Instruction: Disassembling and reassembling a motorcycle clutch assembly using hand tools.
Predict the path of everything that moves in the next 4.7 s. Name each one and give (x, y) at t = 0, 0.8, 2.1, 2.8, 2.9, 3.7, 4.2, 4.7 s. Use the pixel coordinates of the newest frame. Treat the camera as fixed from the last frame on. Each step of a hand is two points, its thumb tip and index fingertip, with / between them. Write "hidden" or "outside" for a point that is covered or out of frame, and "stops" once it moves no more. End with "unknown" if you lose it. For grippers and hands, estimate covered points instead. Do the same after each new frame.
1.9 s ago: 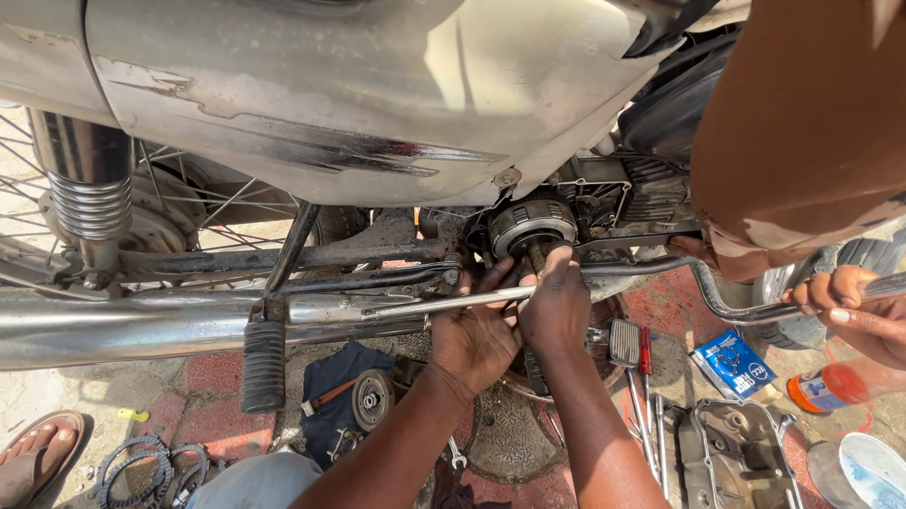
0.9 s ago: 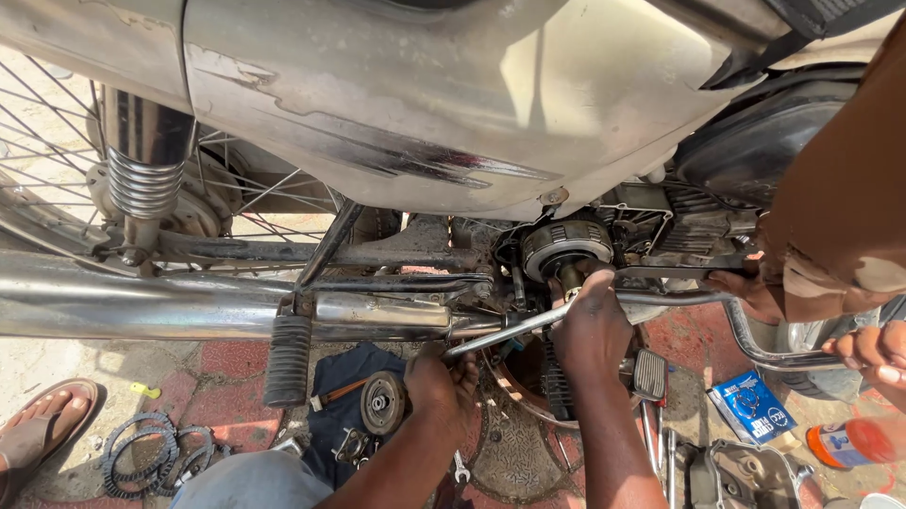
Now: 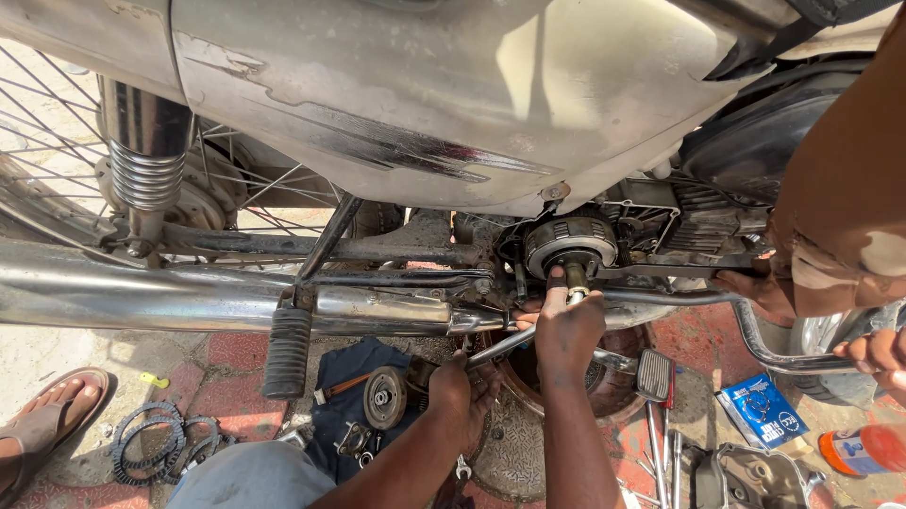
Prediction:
L-shaped socket wrench: (521, 336) (519, 328) (493, 315) (501, 304) (501, 297) (496, 323) (494, 296) (490, 295)
left hand: (455, 355)/(478, 363) (446, 346)/(449, 349) (409, 317)/(406, 306) (423, 279)/(416, 270) (429, 272)/(423, 262) (425, 279)/(414, 278) (440, 264)/(426, 261) (442, 272)/(418, 269)
right hand: (558, 268)/(562, 289) (612, 269)/(613, 269) (617, 275)/(610, 272) (621, 275)/(610, 273) (616, 277)/(604, 281) (771, 289)/(752, 312) (620, 275)/(587, 273) (567, 266)/(575, 276)

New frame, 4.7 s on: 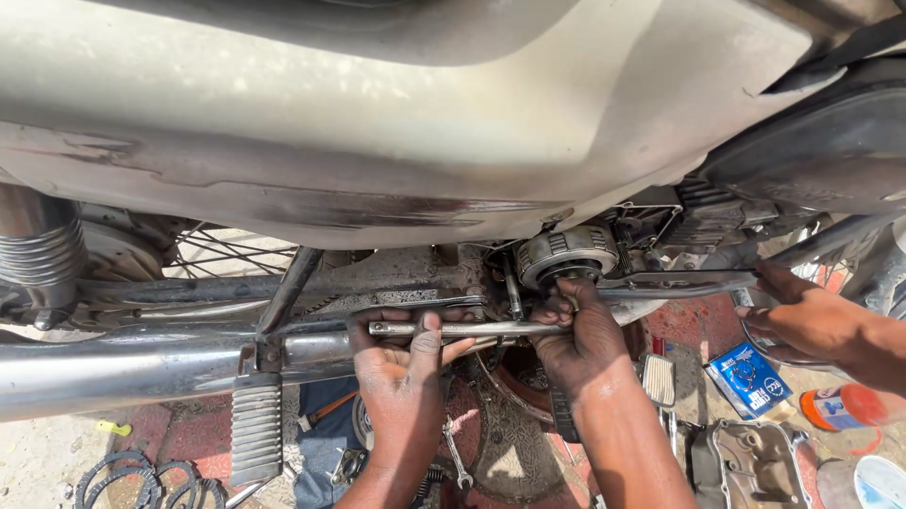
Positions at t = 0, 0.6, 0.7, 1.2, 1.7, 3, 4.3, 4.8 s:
L-shaped socket wrench: (484, 328) (487, 330) (479, 328) (521, 307) (519, 310) (528, 314) (571, 332) (567, 343)
left hand: (428, 317)/(398, 310) (423, 328)/(403, 320) (426, 322)/(402, 313) (492, 301)/(474, 293) (499, 312)/(470, 289) (474, 297)/(459, 320) (606, 321)/(544, 341) (474, 371)/(450, 374)
right hand: (565, 280)/(576, 292) (556, 287)/(565, 295) (555, 292)/(566, 296) (564, 281)/(570, 286) (560, 286)/(563, 296) (563, 255)/(558, 282) (580, 294)/(577, 294) (660, 264)/(633, 272)

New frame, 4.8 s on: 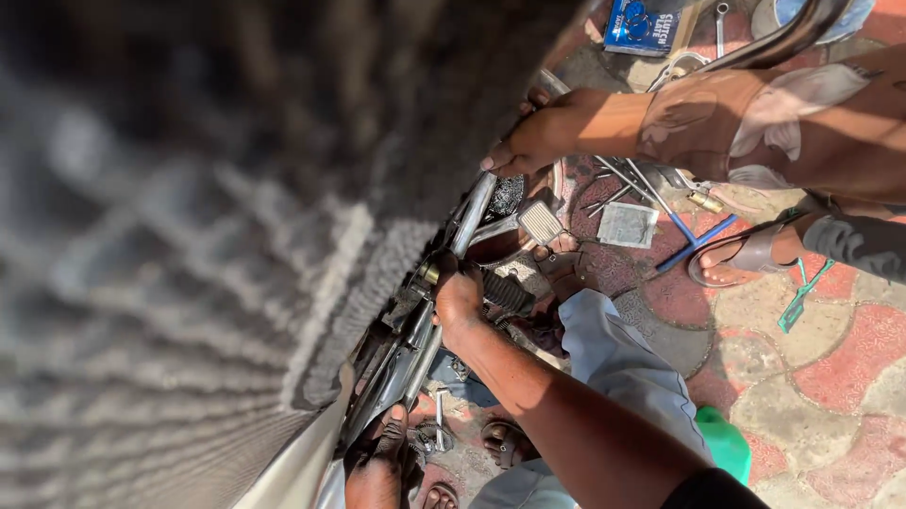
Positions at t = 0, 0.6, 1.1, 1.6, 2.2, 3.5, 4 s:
L-shaped socket wrench: (425, 361) (422, 349) (424, 342) (425, 355) (442, 344) (445, 336) (448, 334)
right hand: (438, 254)/(433, 266) (450, 241)/(441, 254) (445, 258)/(438, 261) (457, 251)/(450, 260) (458, 239)/(446, 249) (459, 227)/(445, 251) (462, 220)/(452, 241)

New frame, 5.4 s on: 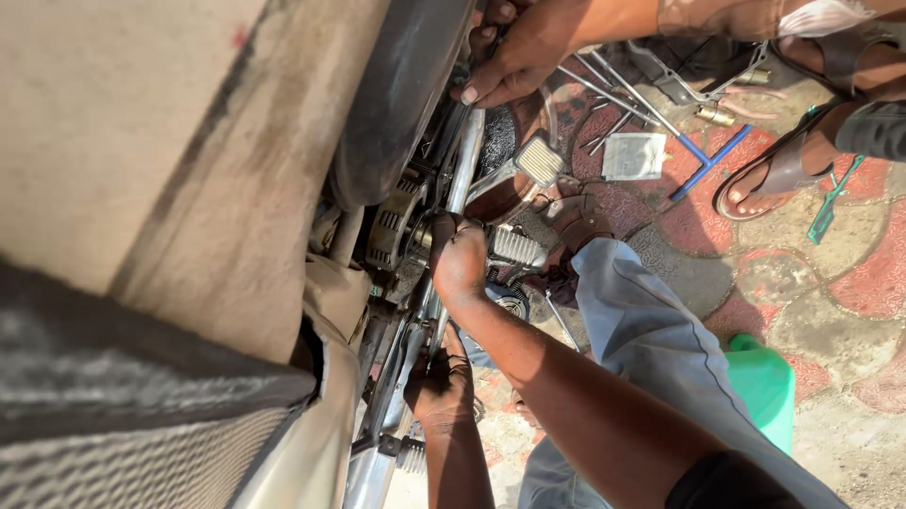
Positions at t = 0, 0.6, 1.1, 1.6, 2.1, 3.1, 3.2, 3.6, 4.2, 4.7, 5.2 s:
L-shaped socket wrench: (440, 325) (426, 336) (425, 350) (431, 352) (425, 368) (414, 367) (417, 359) (411, 362) (419, 362) (417, 368) (419, 308)
left hand: (422, 365)/(423, 352) (402, 334)/(404, 318) (398, 371)/(399, 358) (400, 393)/(400, 380) (403, 404)/(424, 414) (403, 386)/(408, 414) (405, 385)/(404, 415) (402, 382)/(407, 421) (405, 387)/(399, 419) (414, 419)/(405, 427) (403, 356)/(398, 366)
right hand: (447, 232)/(440, 247) (435, 215)/(426, 241) (435, 232)/(423, 245) (447, 239)/(435, 257) (431, 246)/(425, 273) (433, 263)/(419, 275) (431, 269)/(419, 276) (431, 271)/(419, 273) (448, 251)/(433, 255) (439, 258)/(429, 263) (410, 247)/(397, 251)

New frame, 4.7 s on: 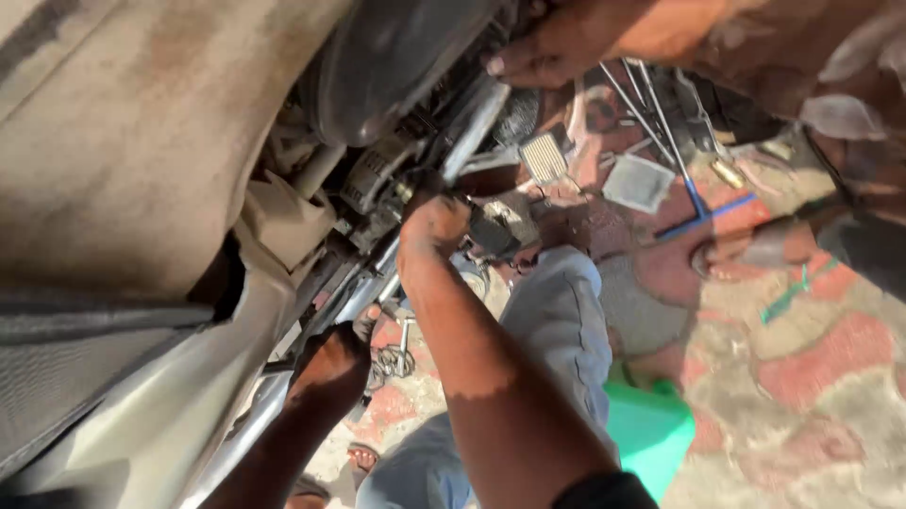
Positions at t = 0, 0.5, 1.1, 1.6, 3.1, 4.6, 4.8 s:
L-shaped socket wrench: (388, 290) (421, 226) (429, 245) (429, 230) (585, 231) stops
flat metal clutch holder tool: hidden hidden hidden (412, 112) (445, 304) hidden hidden
left hand: (368, 336)/(356, 341) (374, 275)/(364, 283) (319, 319)/(324, 316) (298, 444)/(266, 417) (452, 398)/(435, 377) (374, 217)/(368, 215) (375, 212)/(368, 210)
right hand: (446, 189)/(433, 191) (414, 170)/(398, 170) (407, 182)/(398, 192) (402, 191)/(395, 198) (479, 356)/(448, 339) (388, 190)/(365, 166) (383, 187)/(370, 166)

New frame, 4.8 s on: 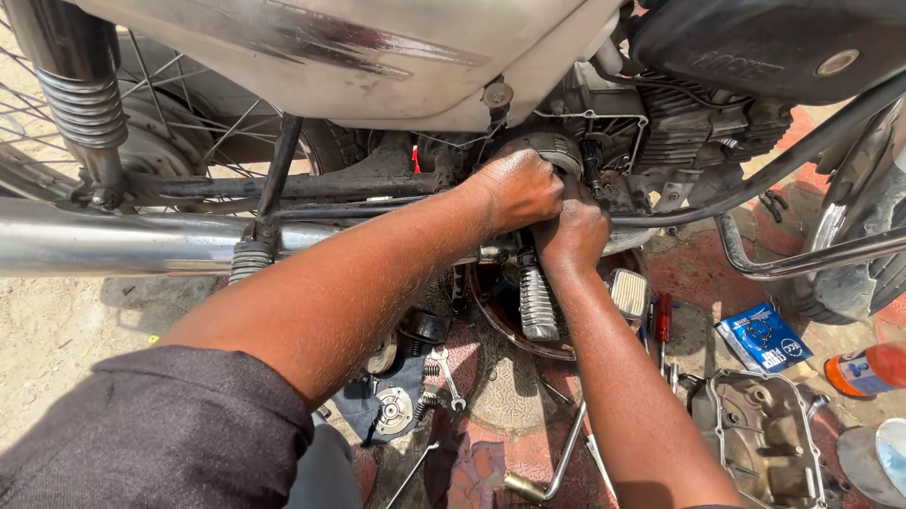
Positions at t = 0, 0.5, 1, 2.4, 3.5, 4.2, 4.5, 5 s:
clutch springs: (428, 402) (428, 402) (428, 402) (428, 402) hidden hidden hidden (457, 342)
left hand: (532, 209)/(525, 205) (527, 207)/(520, 204) (545, 203)/(536, 200) (543, 240)/(540, 234) (404, 246)/(413, 237) (419, 257)/(427, 249) (417, 254)/(425, 244) (432, 321)/(445, 287)
right hand: (544, 206)/(561, 180) (548, 202)/(562, 177) (530, 202)/(543, 209) (528, 211)/(538, 219) (425, 357)/(436, 347) (417, 359)/(428, 329) (394, 349)/(415, 341) (453, 320)/(440, 326)

